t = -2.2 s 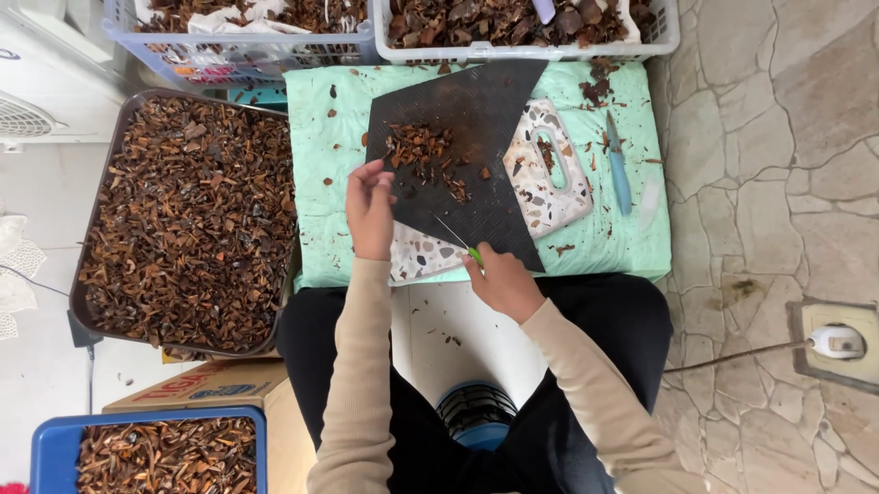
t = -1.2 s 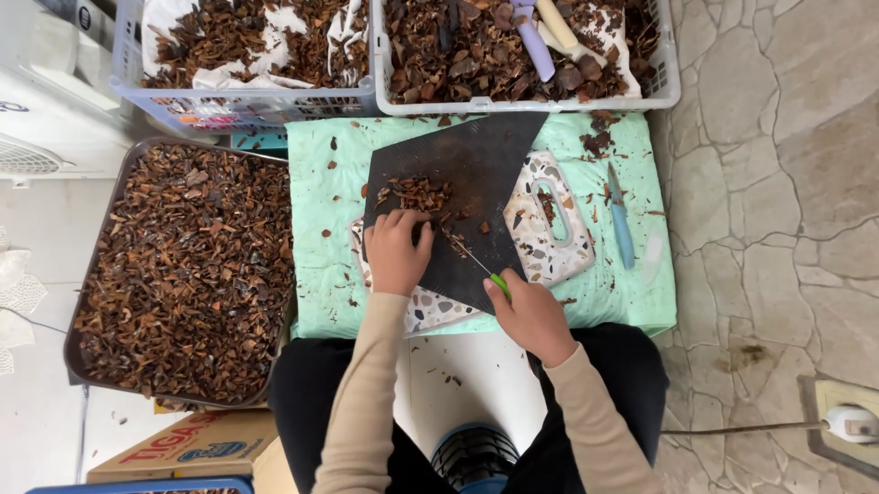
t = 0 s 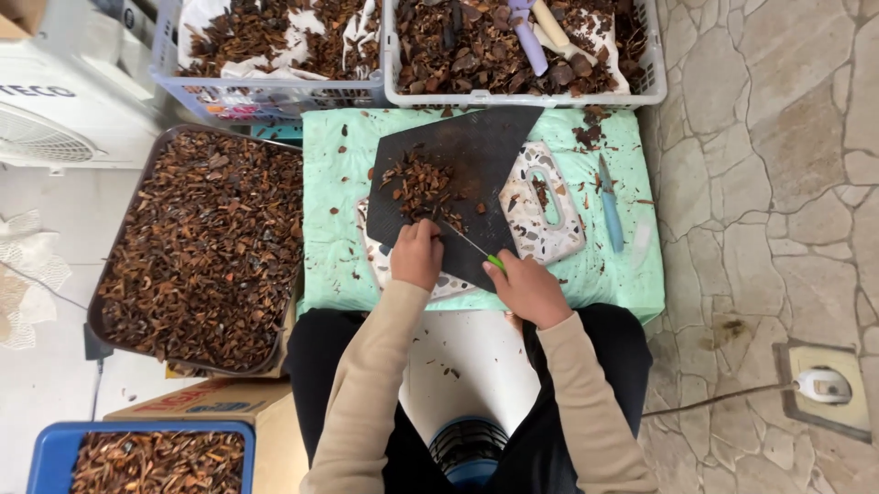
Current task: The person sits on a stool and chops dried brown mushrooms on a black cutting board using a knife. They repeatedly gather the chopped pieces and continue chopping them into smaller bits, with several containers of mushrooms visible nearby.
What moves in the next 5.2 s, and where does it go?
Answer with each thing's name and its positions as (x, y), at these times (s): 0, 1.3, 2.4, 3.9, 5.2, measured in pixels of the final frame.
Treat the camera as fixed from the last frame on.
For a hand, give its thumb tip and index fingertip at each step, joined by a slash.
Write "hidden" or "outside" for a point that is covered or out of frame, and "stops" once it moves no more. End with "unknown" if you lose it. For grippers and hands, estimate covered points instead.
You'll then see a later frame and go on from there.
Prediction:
green-handled knife: (488, 255) (463, 279) stops
dark dried mushroom piece: (438, 233) (439, 259) (435, 261) (436, 267) (434, 270)
left hand: (433, 243)/(433, 236) (441, 253)/(439, 249) stops
right hand: (488, 268)/(503, 278) (464, 286)/(473, 296) (466, 285)/(474, 301) (466, 286)/(476, 298) (465, 286)/(472, 304)

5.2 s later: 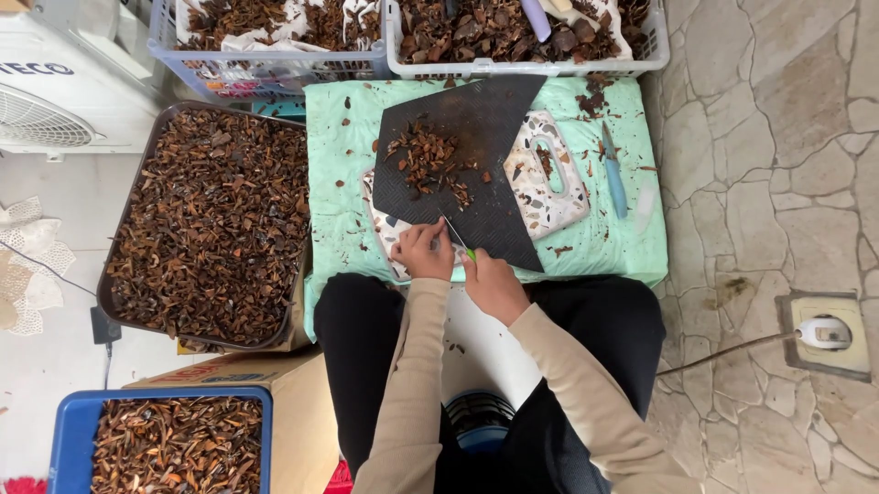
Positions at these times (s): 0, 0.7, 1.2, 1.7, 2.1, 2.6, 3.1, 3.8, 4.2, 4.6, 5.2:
green-handled knife: (467, 250) (467, 249) (472, 250) (476, 249) stops
right hand: (468, 255)/(476, 273) (467, 258)/(478, 270) (472, 257)/(482, 270) (475, 258)/(489, 269) (476, 256)/(488, 268) (476, 256)/(488, 265) (475, 252)/(489, 265) (483, 245)/(495, 269) (477, 246)/(489, 272) stops

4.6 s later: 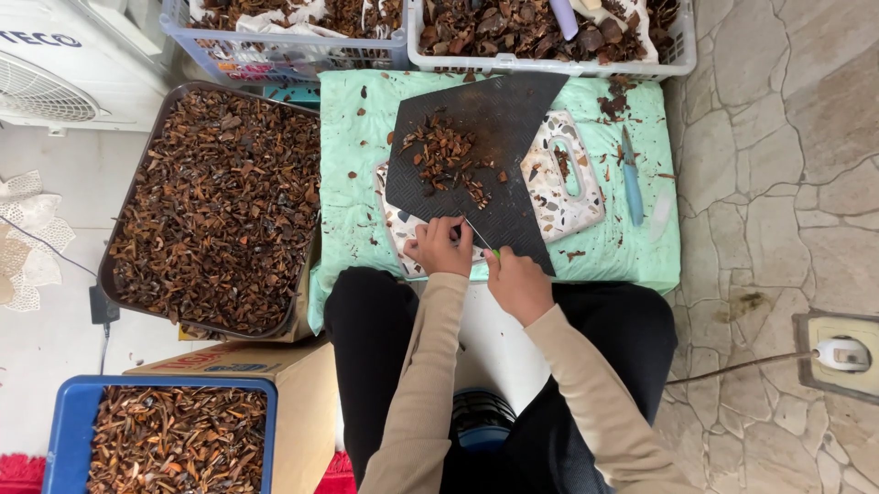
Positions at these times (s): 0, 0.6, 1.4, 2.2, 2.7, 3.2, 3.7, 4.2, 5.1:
green-handled knife: (492, 250) (496, 247) (493, 215) (491, 222) (510, 234) (496, 239) (487, 241) (480, 240) (496, 237)
dark dried mushroom piece: hidden hidden hidden (428, 140) (457, 201) (459, 210) stops
left hand: (463, 226)/(461, 224) (462, 226)/(459, 226) (409, 156)/(416, 137) (434, 139)/(428, 135) (460, 220)/(460, 198) (464, 209)/(459, 207) stops
right hand: (489, 251)/(504, 268) (494, 249)/(499, 273) (486, 224)/(505, 249) (489, 226)/(505, 245) (514, 240)/(520, 256) (499, 249)/(499, 263) (488, 255)/(494, 263) (482, 254)/(491, 257) (496, 247)/(506, 255)

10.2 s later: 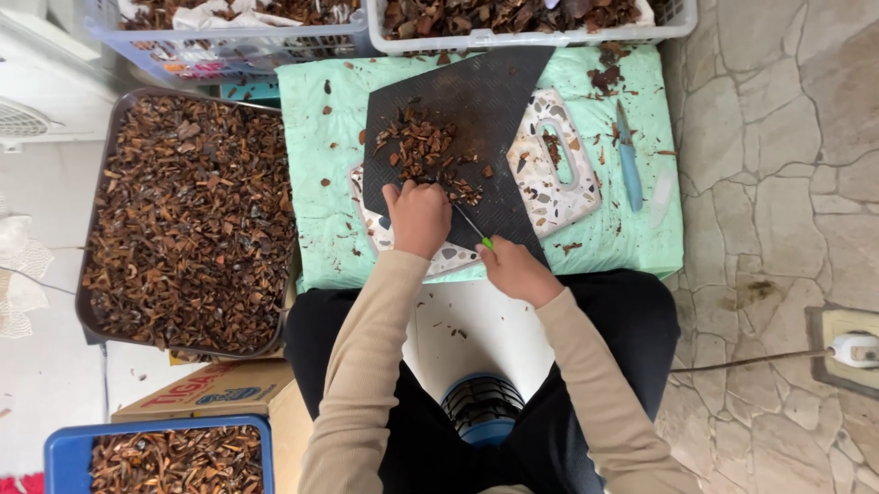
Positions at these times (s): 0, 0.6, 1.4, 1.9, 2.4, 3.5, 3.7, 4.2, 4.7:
green-handled knife: (483, 239) (488, 237) (480, 230) (492, 212) (496, 219) (499, 231) stops
left hand: (439, 207)/(438, 208) (439, 205)/(434, 208) (378, 187)/(378, 177) (421, 174)/(417, 157) (400, 159)/(405, 138) (426, 156)/(421, 147) (425, 147)/(417, 135) (435, 147)/(438, 139) (435, 144)/(429, 137)
right hand: (486, 247)/(492, 263) (490, 245)/(499, 272) (484, 237)/(497, 255) (491, 222)/(505, 240) (497, 226)/(511, 245) (509, 240)/(520, 255) stops

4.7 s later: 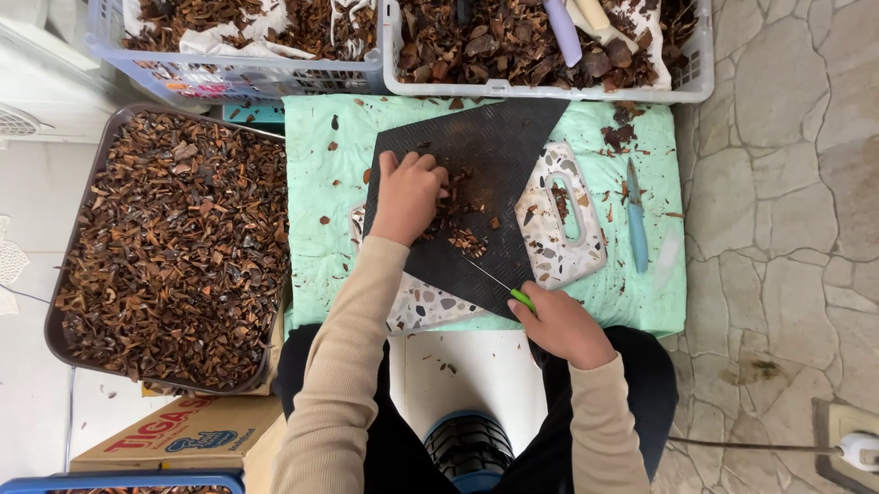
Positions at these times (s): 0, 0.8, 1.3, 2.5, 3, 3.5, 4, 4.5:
green-handled knife: (511, 291) (514, 301) (494, 314) (517, 313) (505, 309) (499, 303) (490, 298) (494, 293)
dark dried mushroom piece: (445, 192) (442, 262) (443, 268) (453, 274) stops
left hand: (443, 192)/(438, 186) (425, 283)/(428, 257) (434, 277)/(443, 260) (465, 282)/(445, 270) (460, 281)/(457, 277) stops
right hand: (516, 300)/(528, 316) (522, 315)/(533, 327) (503, 326)/(511, 339) (525, 326)/(529, 342) (513, 319)/(518, 338) (500, 309)/(514, 329) (486, 309)/(500, 310) (496, 297)/(503, 323)

